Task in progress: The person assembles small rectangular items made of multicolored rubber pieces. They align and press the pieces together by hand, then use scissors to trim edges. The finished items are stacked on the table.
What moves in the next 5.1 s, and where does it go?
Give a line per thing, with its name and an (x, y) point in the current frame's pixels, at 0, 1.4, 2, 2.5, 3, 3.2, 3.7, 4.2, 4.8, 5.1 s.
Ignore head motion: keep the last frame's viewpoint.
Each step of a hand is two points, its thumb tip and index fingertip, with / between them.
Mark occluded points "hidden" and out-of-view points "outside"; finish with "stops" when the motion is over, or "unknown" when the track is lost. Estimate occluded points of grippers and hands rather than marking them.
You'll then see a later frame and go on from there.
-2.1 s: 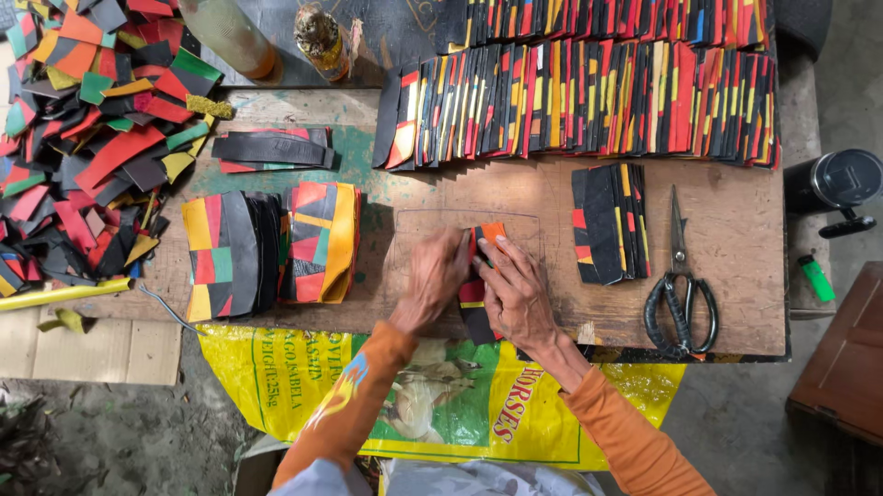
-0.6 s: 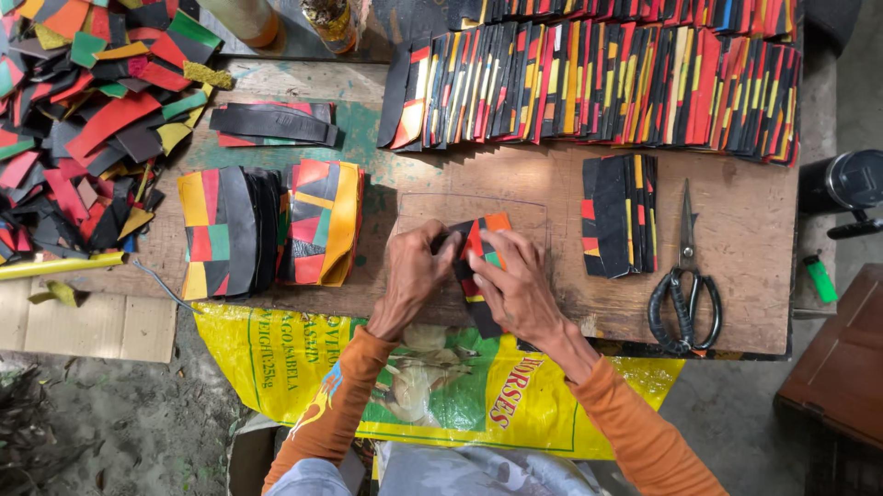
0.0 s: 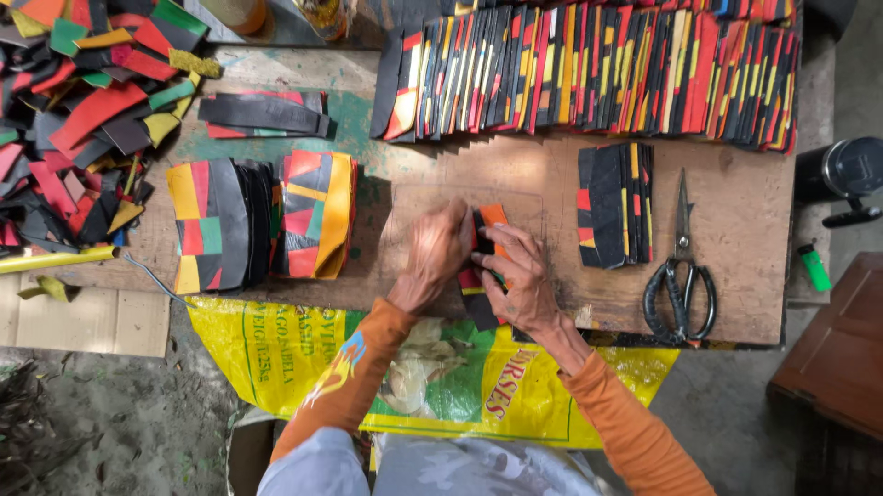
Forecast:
patchwork rubber panel with orange edge strip: (484, 267) (480, 270) (480, 247) (479, 251) (480, 260) (469, 260) (470, 250) (414, 219) (318, 198) (317, 206)
small black triangular rubber scrap: hidden (415, 212) (442, 268) (433, 251) (423, 234) (419, 228) (408, 208) stops
left hand: (465, 224)/(455, 231) (432, 206)/(422, 222) (452, 267)/(442, 278) (467, 286)/(459, 293) (448, 299)/(447, 294) (416, 241)/(415, 225) (448, 269)/(431, 257) (384, 247)/(361, 216) (301, 241)/(294, 219) (317, 236)/(313, 221)
right hand: (485, 277)/(479, 262) (520, 296)/(511, 270) (475, 296)/(473, 278) (481, 290)/(480, 279) (482, 297)/(475, 279) (455, 356)/(472, 353) (487, 296)/(484, 276) (492, 290)/(492, 267) (490, 295)/(487, 281) (516, 292)/(510, 280)

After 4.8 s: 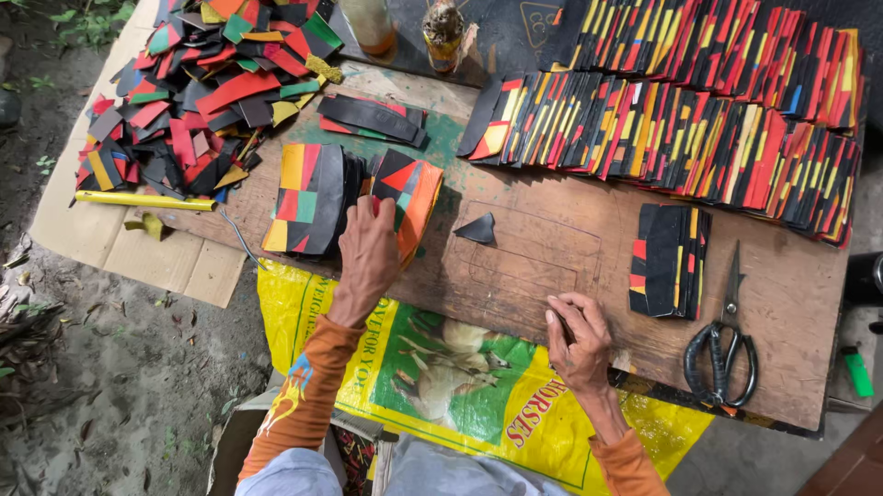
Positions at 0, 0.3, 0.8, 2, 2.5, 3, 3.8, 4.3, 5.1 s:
red, green, yellow and black patchwork rubber piece: (639, 259) (639, 259) (649, 248) (536, 268) (547, 263) (511, 260) (527, 276) (539, 273) (542, 273)
long black rubber strip: (662, 260) (662, 260) (671, 254) (558, 269) (566, 263) (589, 284) (586, 284) (587, 278) (586, 271)
left hand: (389, 232)/(389, 212) (414, 227)/(415, 213) (667, 328)/(678, 283) (534, 323)/(548, 281) (532, 316)/(553, 296) (511, 251)/(511, 225) (536, 310)/(537, 275) (545, 317)/(549, 268) (547, 317)/(551, 270)
right hand: (552, 315)/(553, 301) (577, 317)/(574, 305) (700, 293)/(696, 276) (558, 309)/(569, 288) (583, 301)/(580, 277) (579, 327)/(585, 298) (575, 319)/(576, 297) (570, 323)/(576, 294) (567, 326)/(575, 292)

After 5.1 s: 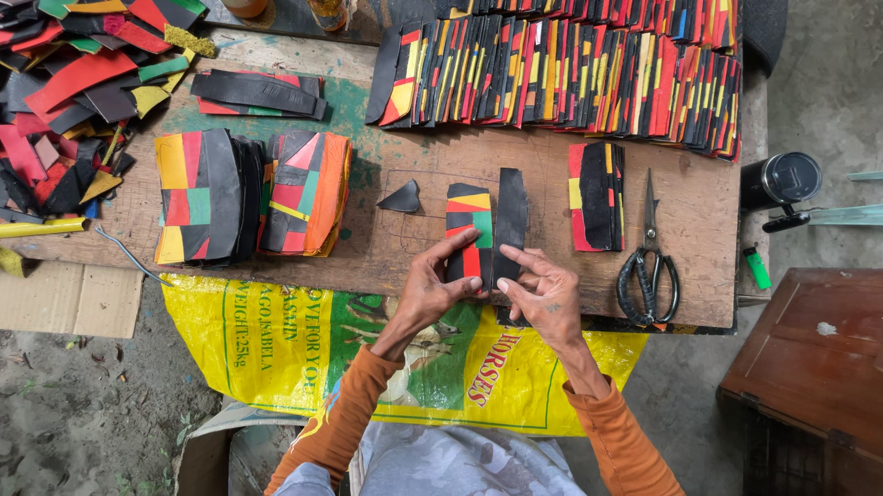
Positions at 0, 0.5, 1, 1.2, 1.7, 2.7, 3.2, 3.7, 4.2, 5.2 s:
left hand: (480, 282)/(476, 233) (481, 281)/(474, 229) (481, 278)/(472, 227) (481, 279)/(473, 228) (481, 277)/(473, 228) (485, 278)/(474, 225) (482, 267)/(475, 227) (483, 267)/(473, 228) (486, 271)/(477, 226) (488, 262)/(477, 222)
right hand: (501, 286)/(503, 251) (503, 284)/(506, 247) (503, 284)/(504, 247) (501, 284)/(504, 247) (499, 283)/(504, 247) (503, 271)/(504, 238) (500, 273)/(503, 240) (496, 270)/(501, 239) (499, 268)/(504, 242) (503, 257)/(507, 228)

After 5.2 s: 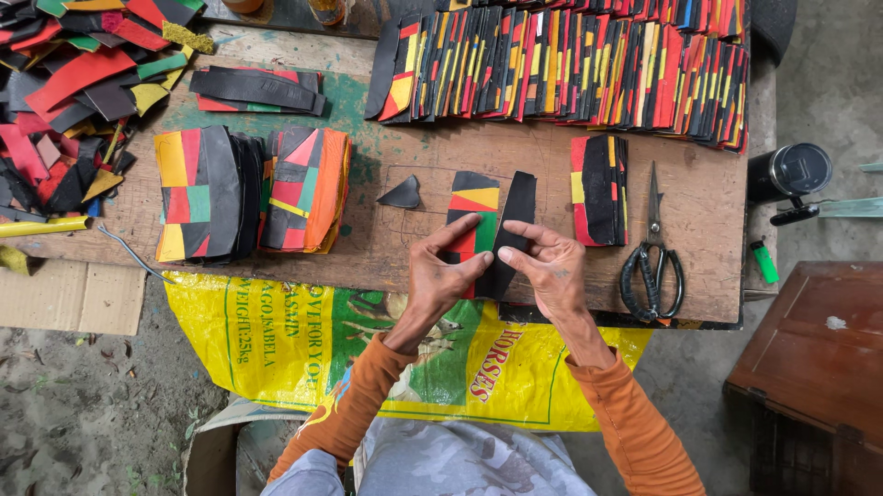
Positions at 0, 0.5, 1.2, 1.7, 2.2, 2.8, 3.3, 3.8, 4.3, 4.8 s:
red, green, yellow and black patchwork rubber piece: (472, 231) (472, 233) (473, 240) (473, 243) (472, 244) (469, 252) (468, 233) (469, 233) (467, 238) (463, 245)
long black rubber strip: (515, 233) (513, 237) (512, 245) (512, 247) (511, 248) (508, 253) (508, 232) (508, 231) (506, 237) (504, 252)
left hand: (490, 258)/(478, 218) (483, 246)/(484, 215) (491, 254)/(486, 220) (486, 246)/(484, 216) (488, 247)/(483, 217) (494, 250)/(484, 212) (449, 177)/(476, 177) (446, 187)/(473, 194) (472, 228)/(475, 206) (477, 234)/(472, 194)
right hand: (505, 253)/(508, 224) (503, 259)/(504, 228) (504, 260)/(504, 223) (502, 253)/(502, 222) (500, 251)/(502, 224) (501, 256)/(503, 220) (514, 234)/(507, 200) (511, 239)/(506, 203) (507, 249)/(503, 210) (505, 242)/(506, 215)

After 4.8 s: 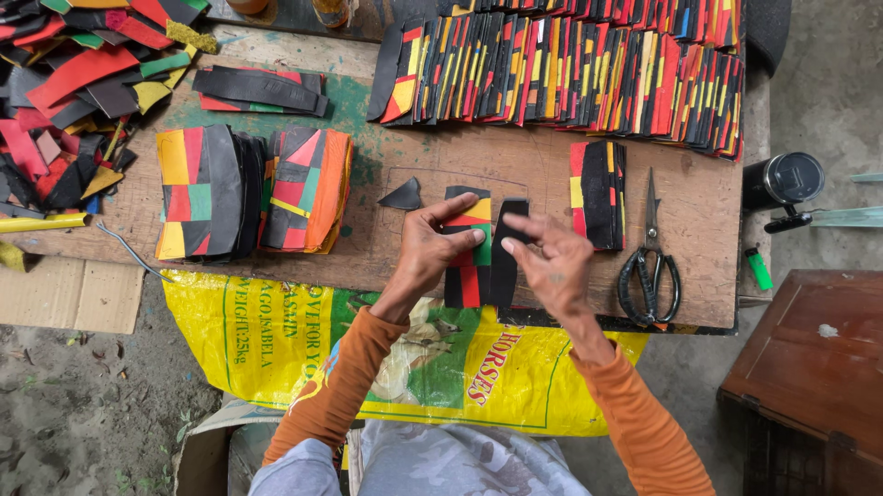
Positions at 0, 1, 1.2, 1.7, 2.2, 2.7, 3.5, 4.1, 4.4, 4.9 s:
red, green, yellow and black patchwork rubber piece: (468, 245) (475, 217) (473, 221) (478, 211) (461, 203) (474, 203) stops
long black rubber strip: (508, 254) (516, 221) (518, 224) (519, 210) (536, 214) (521, 211) (520, 206) (517, 206) (519, 207) (526, 212)
left hand: (482, 234)/(478, 195) (488, 253)/(484, 221) (490, 251)/(486, 220) (493, 255)/(492, 210) (483, 246)/(473, 201) (490, 261)/(489, 202) (487, 258)/(483, 202) (487, 257)/(481, 199) (490, 259)/(482, 201) (487, 252)/(490, 206)
right hand: (509, 244)/(510, 217) (507, 262)/(510, 246) (511, 254)/(516, 245) (501, 270)/(503, 250) (518, 255)/(519, 242) (507, 263)/(508, 236) (504, 265)/(504, 233) (499, 269)/(503, 231) (497, 270)/(501, 233) (509, 258)/(510, 229)

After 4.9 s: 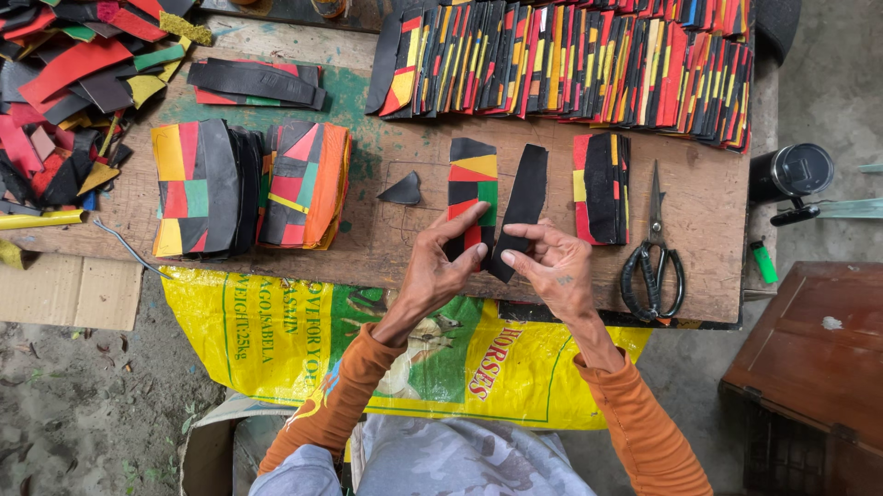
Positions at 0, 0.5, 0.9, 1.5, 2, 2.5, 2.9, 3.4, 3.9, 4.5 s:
red, green, yellow and black patchwork rubber piece: (472, 200) (475, 203) (478, 207) (476, 210) (471, 220) (479, 231) (476, 234) (478, 240) stops
long black rubber strip: (524, 209) (519, 215) (521, 216) (520, 220) (518, 224) (521, 240) (517, 242) (518, 249) (516, 250) (513, 258)

